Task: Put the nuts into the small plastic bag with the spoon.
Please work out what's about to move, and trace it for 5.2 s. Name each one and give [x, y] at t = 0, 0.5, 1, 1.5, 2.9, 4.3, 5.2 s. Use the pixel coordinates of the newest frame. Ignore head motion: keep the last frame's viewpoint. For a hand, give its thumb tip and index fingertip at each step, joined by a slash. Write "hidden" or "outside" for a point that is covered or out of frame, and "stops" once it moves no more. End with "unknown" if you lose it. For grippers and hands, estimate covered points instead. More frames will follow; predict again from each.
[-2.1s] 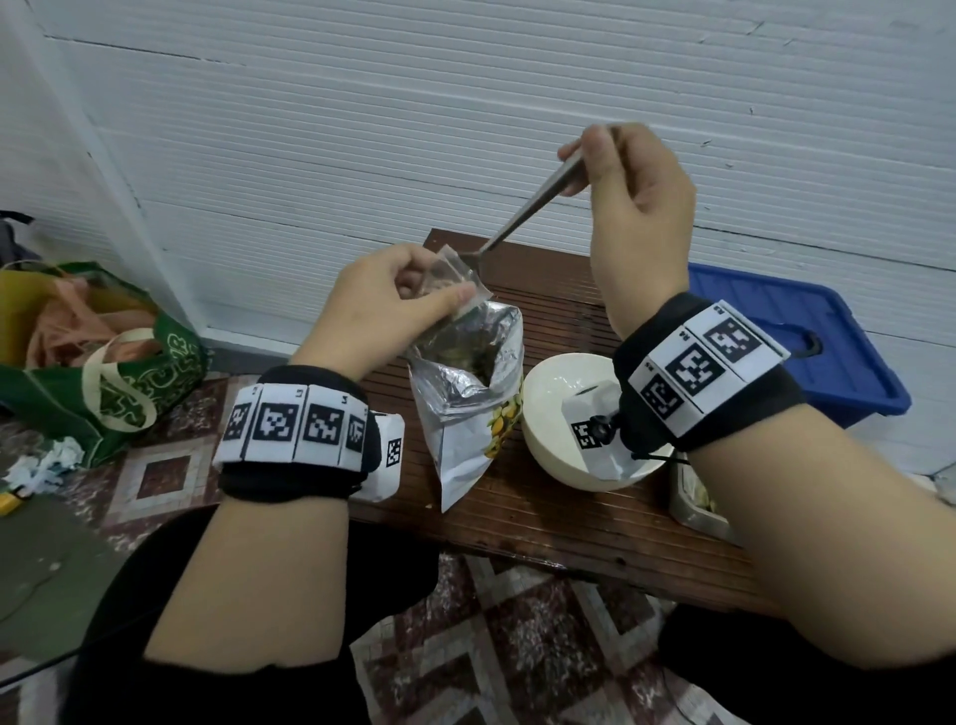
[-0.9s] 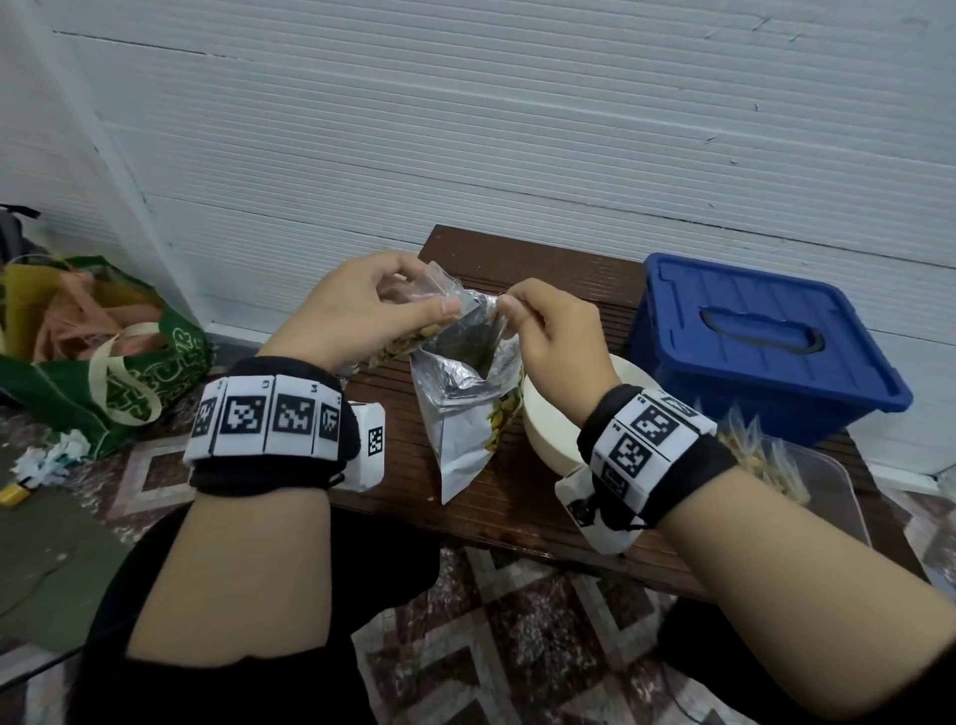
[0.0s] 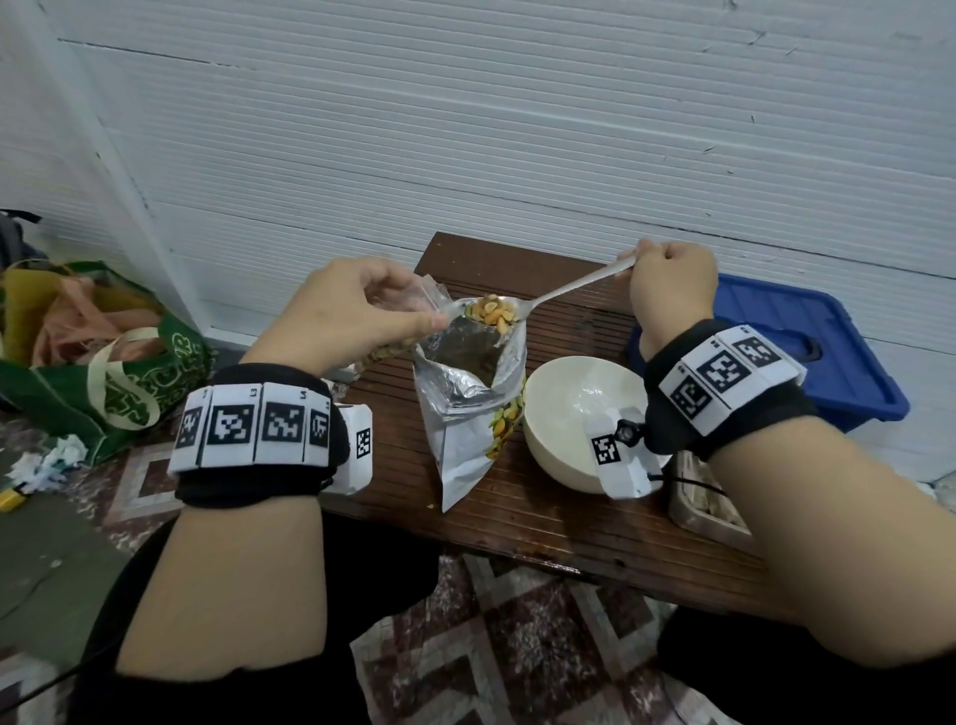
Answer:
metal spoon: [560, 290] [530, 277] [533, 214] [541, 283] [540, 311] stops
small clear plastic bag: [400, 321] [452, 322] [462, 288] [401, 287] [849, 492] hidden hidden
left hand: [454, 329]/[437, 298] [483, 346]/[470, 304] [507, 299]/[477, 280] [432, 242]/[417, 232] [692, 444]/[677, 389] [588, 463]/[580, 415] [698, 428]/[694, 399]
right hand: [646, 251]/[614, 265] [598, 216]/[576, 247] [602, 130]/[577, 156] [617, 216]/[596, 240] [897, 468]/[891, 500] [787, 424]/[787, 452] [687, 434]/[683, 442]

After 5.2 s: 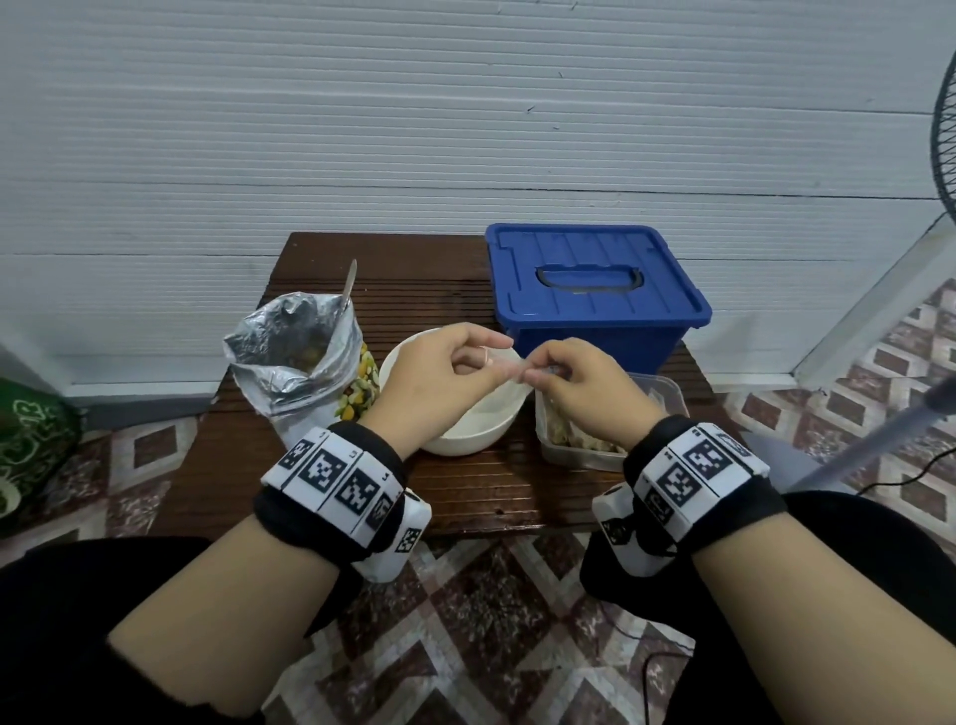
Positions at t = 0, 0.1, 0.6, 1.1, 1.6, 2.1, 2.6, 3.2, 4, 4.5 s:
metal spoon: [347, 290] [347, 290] [347, 290] [347, 290] [347, 290] [347, 290] [347, 290] [347, 290] [331, 297] [322, 301]
small clear plastic bag: [503, 374] [511, 370] [500, 370] [510, 392] [510, 411] [515, 403] [502, 389] [504, 386] [341, 261] [225, 324]
left hand: [518, 368]/[513, 343] [527, 399]/[520, 337] [503, 366]/[495, 322] [523, 461]/[526, 326] [530, 469]/[538, 380] [528, 450]/[522, 381] [519, 439]/[510, 357] [530, 429]/[511, 360] [387, 276]/[357, 217] [272, 325]/[256, 295]
right hand: [522, 377]/[517, 385] [536, 367]/[527, 381] [526, 375]/[517, 382] [521, 374]/[528, 344] [509, 385]/[518, 348] [518, 363]/[527, 346] [516, 383]/[525, 348] [516, 378]/[526, 344] [455, 308]/[453, 306] [332, 281]/[340, 307]

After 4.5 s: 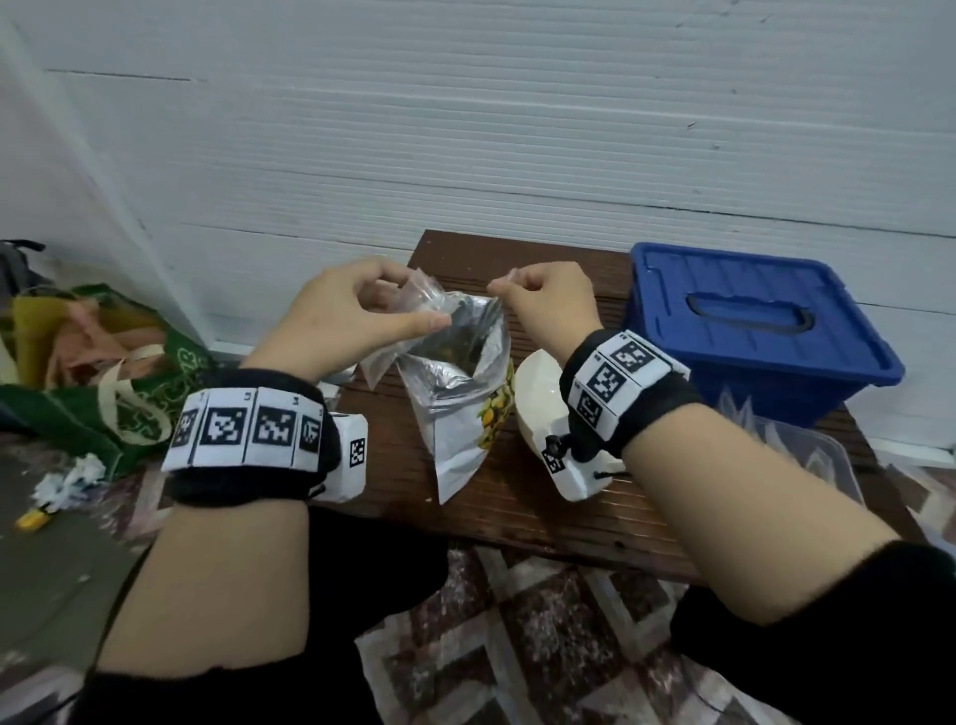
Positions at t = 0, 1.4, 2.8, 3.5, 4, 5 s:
metal spoon: [490, 306] [524, 275] [544, 208] [484, 320] [517, 313] [485, 251]
small clear plastic bag: [406, 317] [393, 312] [393, 299] [396, 324] [386, 321] [427, 305]
left hand: [451, 324]/[431, 292] [433, 345]/[421, 290] [437, 290]/[417, 271] [451, 318]/[431, 297] [431, 317]/[419, 289] [478, 325]/[458, 297]
right hand: [493, 286]/[497, 313] [605, 226]/[582, 240] [627, 137]/[602, 152] [497, 300]/[494, 318] [581, 259]/[560, 282] [530, 183]/[509, 210]

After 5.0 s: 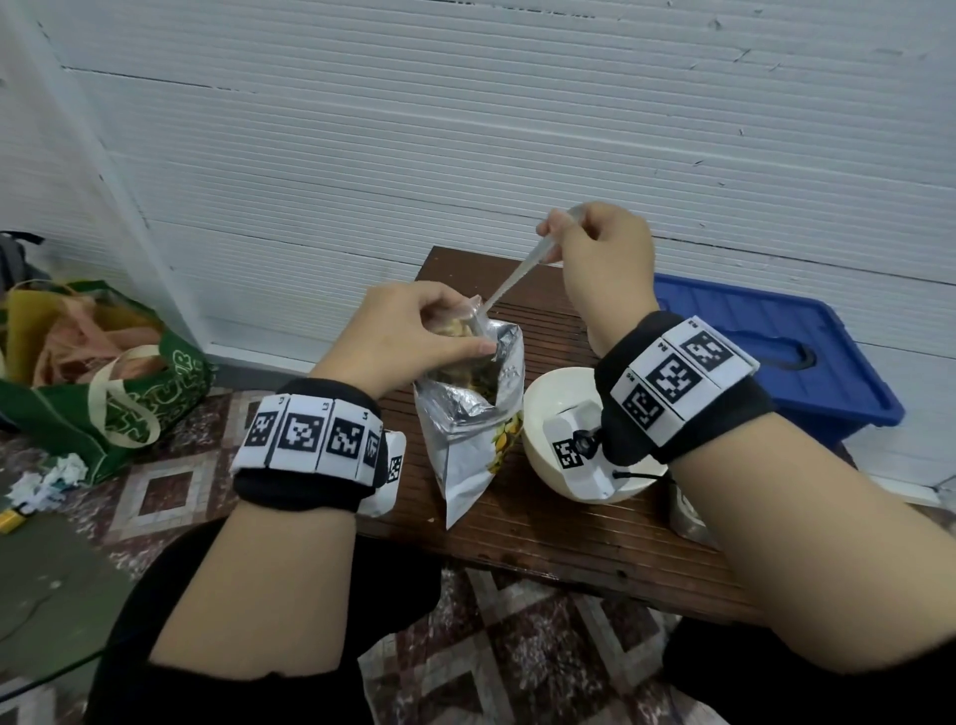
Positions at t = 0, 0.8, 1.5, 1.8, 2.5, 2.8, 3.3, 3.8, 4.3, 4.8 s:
metal spoon: [512, 278] [489, 358] [535, 336] [552, 310] [515, 275] [531, 223] [519, 338] [515, 330] [512, 323] [512, 323]
small clear plastic bag: [448, 326] [411, 347] [408, 349] [407, 353] [448, 325] [442, 311] [428, 309] [543, 319] [756, 423] [725, 442]
left hand: [498, 349]/[478, 320] [466, 354]/[453, 324] [463, 346]/[446, 322] [462, 351]/[448, 328] [494, 350]/[475, 310] [478, 314]/[456, 304] [462, 283]/[445, 277] [576, 303]/[567, 268] [751, 471]/[750, 394] [730, 485]/[716, 433]
right hand: [556, 214]/[534, 238] [481, 332]/[478, 336] [593, 284]/[576, 312] [641, 264]/[617, 282] [568, 204]/[553, 231] [595, 158]/[573, 167] [545, 292]/[537, 311] [610, 261]/[582, 311] [775, 382]/[777, 421] [730, 431]/[742, 439]

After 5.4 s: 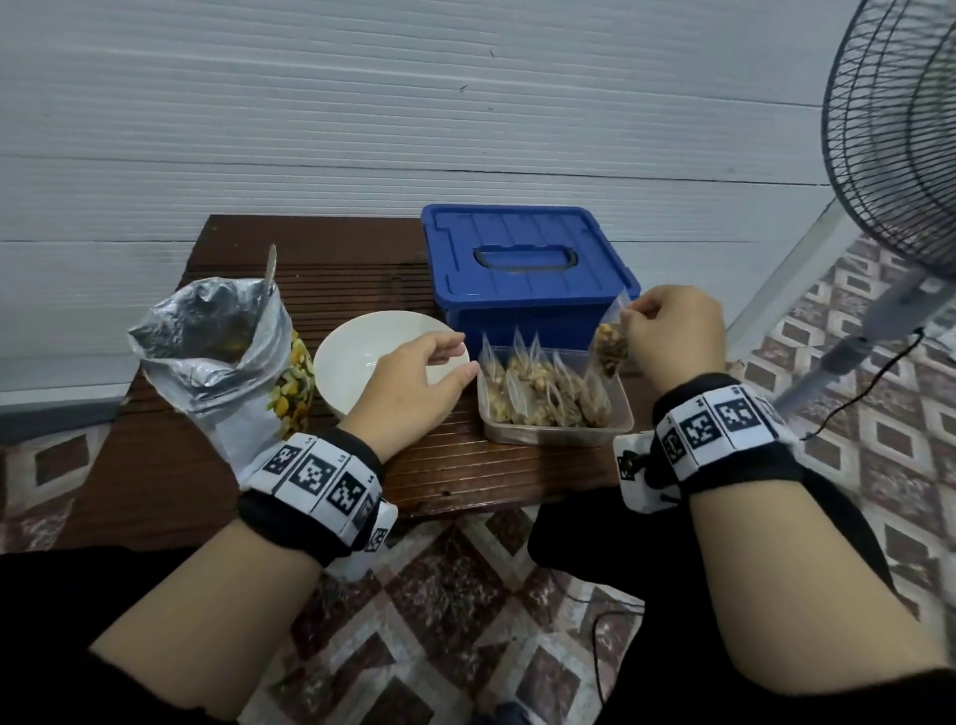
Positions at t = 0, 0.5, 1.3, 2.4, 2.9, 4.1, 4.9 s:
small clear plastic bag: [611, 338] [597, 376] [588, 350] stops
small clear plastic bag: hidden hidden hidden hidden hidden [402, 355] [426, 355]
left hand: [472, 365]/[464, 335] [463, 369]/[457, 340] [361, 346]/[376, 319] [362, 350]/[374, 325] [361, 352]/[374, 328] [389, 350]/[379, 332] [422, 341]/[421, 348]
right hand: [632, 310]/[625, 320] [599, 350]/[599, 358] [398, 413]/[406, 361] [399, 394]/[386, 365] [398, 395]/[387, 376] [411, 367]/[415, 338] [426, 342]/[436, 358]

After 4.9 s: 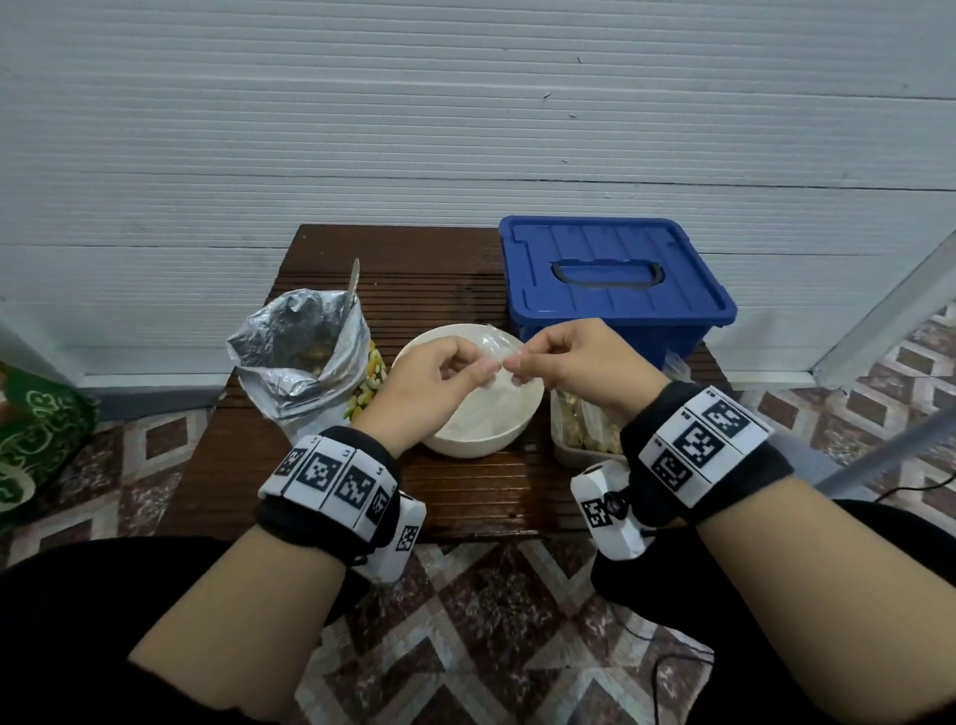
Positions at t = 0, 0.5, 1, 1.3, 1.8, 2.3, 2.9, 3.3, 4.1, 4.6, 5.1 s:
metal spoon: [351, 290] [351, 290] [351, 290] [351, 290] [351, 290] [347, 296] [343, 303] [347, 325] [381, 255] [360, 263] [317, 239]
small clear plastic bag: [500, 374] [504, 388] [484, 363] [488, 359] [486, 361] [356, 246] [264, 290] [268, 295] [239, 322] [274, 325] [273, 308]
left hand: [497, 360]/[495, 366] [500, 383]/[490, 368] [522, 387]/[497, 325] [511, 373]/[491, 340] [516, 390]/[491, 333] [403, 262]/[370, 202] [306, 289]/[273, 276] [312, 286]/[275, 275] [288, 348]/[270, 300] [311, 350]/[294, 297] [329, 319]/[304, 301]
right hand: [501, 361]/[510, 378] [504, 365]/[502, 375] [503, 350]/[510, 366] [503, 338]/[504, 360] [505, 335]/[505, 357] [430, 273]/[417, 298] [334, 276]/[343, 285] [324, 307]/[346, 320] [439, 191]/[452, 216] [401, 197]/[415, 220] [339, 173]/[349, 198]

